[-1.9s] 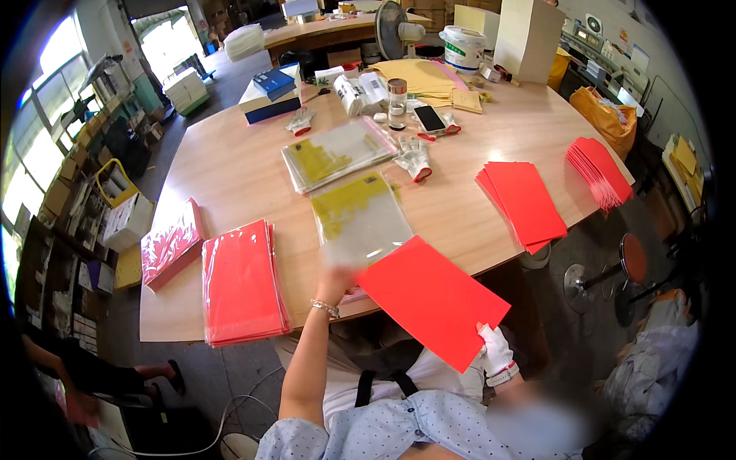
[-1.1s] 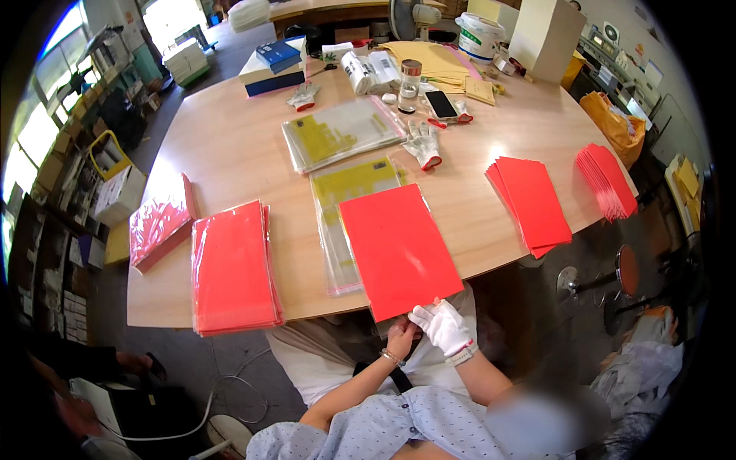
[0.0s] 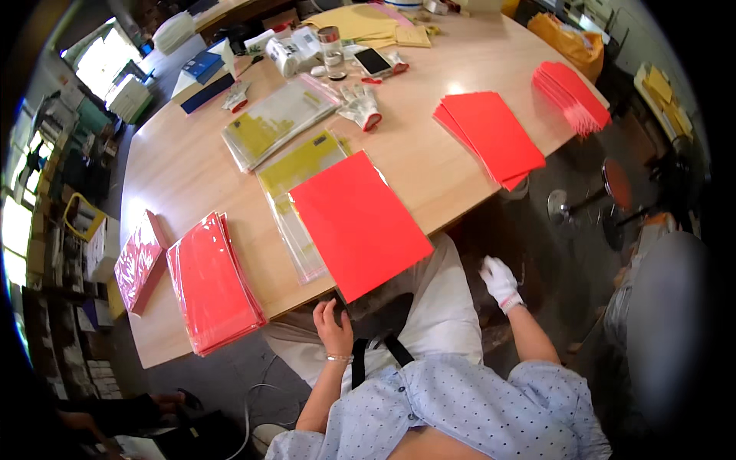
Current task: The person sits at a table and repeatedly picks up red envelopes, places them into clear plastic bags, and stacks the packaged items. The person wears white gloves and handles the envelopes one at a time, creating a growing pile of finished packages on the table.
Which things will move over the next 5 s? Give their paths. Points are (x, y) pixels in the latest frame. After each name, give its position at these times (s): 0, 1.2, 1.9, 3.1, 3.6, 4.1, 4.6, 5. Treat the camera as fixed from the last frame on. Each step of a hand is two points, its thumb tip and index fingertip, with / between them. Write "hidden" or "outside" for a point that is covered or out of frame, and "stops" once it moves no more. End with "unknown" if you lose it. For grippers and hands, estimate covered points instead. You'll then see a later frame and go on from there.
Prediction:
red envelope: (360, 223) (203, 268) (205, 286) stops
red envelope: (493, 135) (493, 135) (498, 131) (412, 275) (405, 260) (391, 267) (355, 222) (350, 226)
clear plastic bag: (360, 227) (204, 271) (205, 286) stops
clear plastic bag: hidden (325, 203) (325, 203) (319, 194) (314, 194) (343, 216) (355, 224) (350, 230)
left hand: (343, 313)/(333, 302) (195, 332)/(194, 322) (191, 331)/(176, 325) (311, 236)/(310, 237) (312, 245)/(312, 237) (402, 276)/(396, 266) (357, 303)/(362, 292) (343, 305)/(360, 299)
right hand: (483, 273)/(485, 262) (272, 297)/(265, 287) (493, 181)/(495, 162) (490, 266)/(478, 254) (468, 277)/(462, 274) (449, 299)/(445, 297) (394, 294)/(391, 291) (434, 249)/(430, 253)

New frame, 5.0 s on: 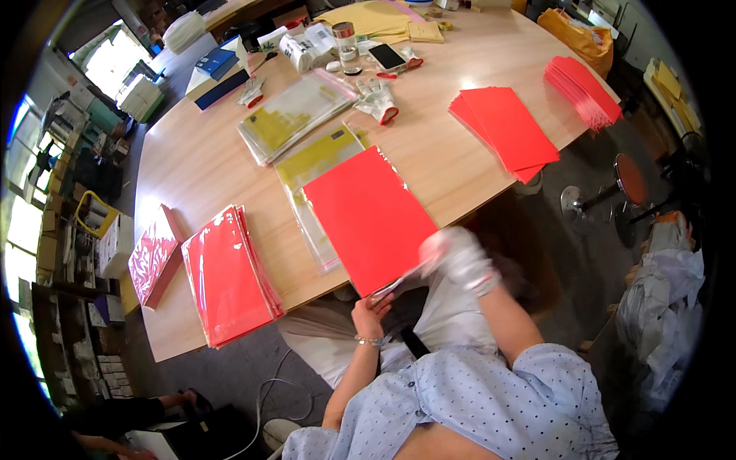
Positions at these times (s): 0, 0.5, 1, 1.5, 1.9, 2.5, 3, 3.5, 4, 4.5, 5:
red envelope: (370, 219) (375, 218) (376, 217) (274, 243) (226, 269) (228, 275) stops
red envelope: (509, 128) (509, 128) (509, 128) (509, 128) (509, 128) (516, 126) (515, 164) (463, 223) (417, 249) (411, 256) (376, 214)
clear plastic bag: (370, 222) (374, 222) (375, 220) (274, 246) (226, 269) (228, 275) stops
clear plastic bag: hidden hidden hidden (349, 191) (349, 191) (349, 191) (349, 191) (339, 190) (333, 181) (353, 202) (376, 217)
left hand: (362, 297)/(378, 292) (362, 303)/(351, 291) (349, 284)/(350, 292) (244, 315)/(238, 306) (213, 327)/(205, 317) (214, 310)/(196, 301) (354, 236)/(350, 227) (338, 217)/(336, 214) (328, 230)/(331, 228) (406, 259)/(400, 248) (391, 293)/(388, 281)
right hand: (454, 241)/(450, 245) (481, 254)/(480, 236) (442, 236)/(450, 235) (345, 281)/(336, 267) (272, 307)/(267, 299) (518, 165)/(519, 159) (548, 217)/(551, 212) (533, 243)/(525, 230) (487, 276)/(480, 271) (474, 292)/(467, 285) (425, 281)/(421, 277)

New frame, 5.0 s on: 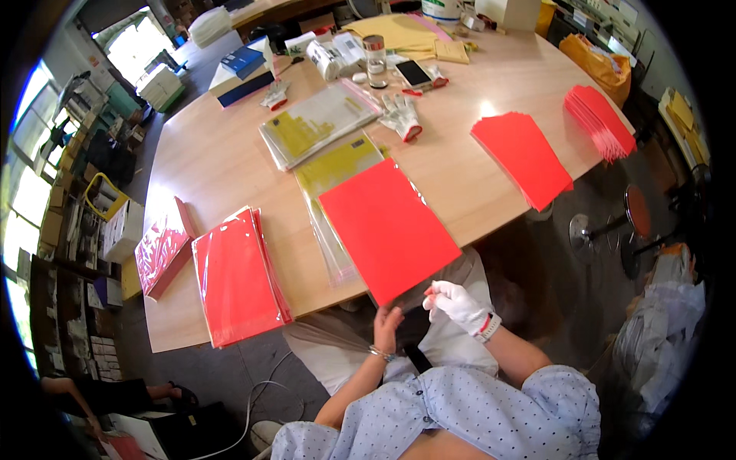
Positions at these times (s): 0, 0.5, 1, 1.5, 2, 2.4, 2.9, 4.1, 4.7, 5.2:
red envelope: (389, 230) (385, 232) (385, 233) (384, 236) (229, 263) (229, 280) (236, 276) stops
red envelope: (524, 158) (524, 158) (524, 158) (524, 158) (524, 158) (524, 158) (529, 156) (433, 264) stops
clear plastic bag: (389, 232) (385, 235) (386, 235) (384, 238) (229, 265) (229, 280) (236, 276) stops
left hand: (397, 308)/(395, 296) (363, 310)/(380, 306) (372, 310)/(368, 305) (354, 293)/(351, 296) (203, 322)/(202, 312) (208, 333)/(204, 324) (231, 301)/(226, 289) (331, 234)/(326, 230) (360, 252)/(349, 243) (387, 240)/(383, 233)
right hand: (433, 298)/(429, 294) (542, 230)/(539, 235) (458, 280)/(456, 267) (451, 258)/(455, 253) (281, 303)/(279, 294) (338, 284)/(333, 274) (548, 207)/(545, 198) (498, 284)/(490, 277) (488, 292)/(483, 287) (488, 292)/(484, 293)

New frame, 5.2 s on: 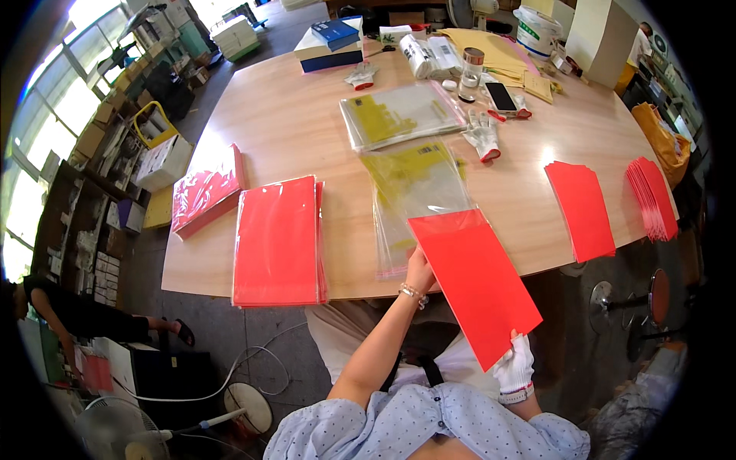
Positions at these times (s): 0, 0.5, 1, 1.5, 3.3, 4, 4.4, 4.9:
red envelope: (475, 284) (450, 252) (448, 239) (439, 244) (279, 243) stops
red envelope: (581, 209) (581, 209) (581, 209) (581, 209) (581, 209) (584, 214) (566, 236) (481, 318)
clear plastic bag: (423, 201) (446, 243) (446, 241) (437, 245) (279, 243) stops
left hand: (441, 250)/(439, 242) (457, 313)/(460, 308) (410, 307)/(420, 306) (394, 312)/(410, 321) (219, 286)/(208, 279) (426, 263)/(427, 251) (412, 251)/(415, 245) (413, 249)/(416, 244)
right hand: (518, 329)/(514, 329) (483, 305)/(478, 305) (430, 315)/(432, 312) (555, 321)/(566, 315) (495, 269)/(497, 259) (574, 263)/(576, 261) (587, 277)/(577, 275) (542, 327)/(534, 314)

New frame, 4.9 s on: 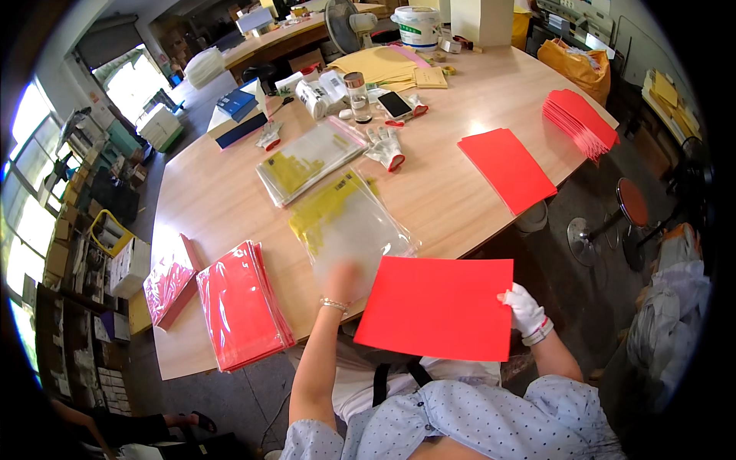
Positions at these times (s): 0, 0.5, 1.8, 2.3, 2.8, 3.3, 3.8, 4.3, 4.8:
red envelope: (437, 308) (434, 289) (378, 256) (376, 260) (376, 261) (374, 264) (246, 285) (239, 304) (239, 304)
clear plastic bag: (351, 228) (345, 228) (378, 258) (376, 262) (376, 263) (374, 266) (246, 287) (239, 304) (239, 304)
left hand: (356, 272)/(357, 266) (347, 281)/(349, 275) (416, 316)/(417, 307) (365, 334)/(379, 331) (361, 336)/(358, 331) (351, 322)/(352, 329) (223, 348)/(222, 342) (207, 368)/(197, 366) (295, 312)/(295, 300)
right hand: (503, 292)/(491, 284) (494, 302)/(490, 300) (429, 292)/(421, 295) (398, 324)/(400, 323) (478, 294)/(473, 280) (437, 279)/(444, 278) (308, 323)/(302, 312) (364, 298)/(358, 291) (522, 207)/(524, 200)

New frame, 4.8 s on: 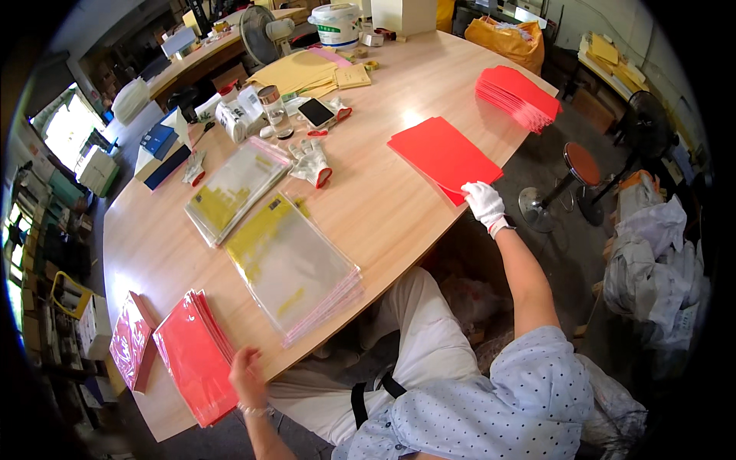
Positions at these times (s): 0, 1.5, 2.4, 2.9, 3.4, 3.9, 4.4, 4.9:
red envelope: (446, 155) (371, 303) (322, 277) (326, 278) (326, 278) (329, 282) (252, 323) (199, 364)
clear plastic bag: (291, 266) (272, 258) (323, 279) (327, 281) (327, 280) (329, 285) (253, 326) (199, 364)
left hand: (254, 358)/(250, 346) (282, 296)/(287, 291) (376, 334)/(371, 323) (333, 353)/(344, 345) (334, 359)/(323, 349) (316, 345)/(319, 353) (245, 391)/(239, 381) (196, 420)/(184, 413)
right hand: (466, 197)/(467, 189) (445, 309)/(434, 301) (388, 309)/(382, 310) (362, 339)/(365, 337) (444, 296)/(440, 284) (396, 284)/(405, 283) (332, 342)/(320, 332) (265, 368)/(258, 363)

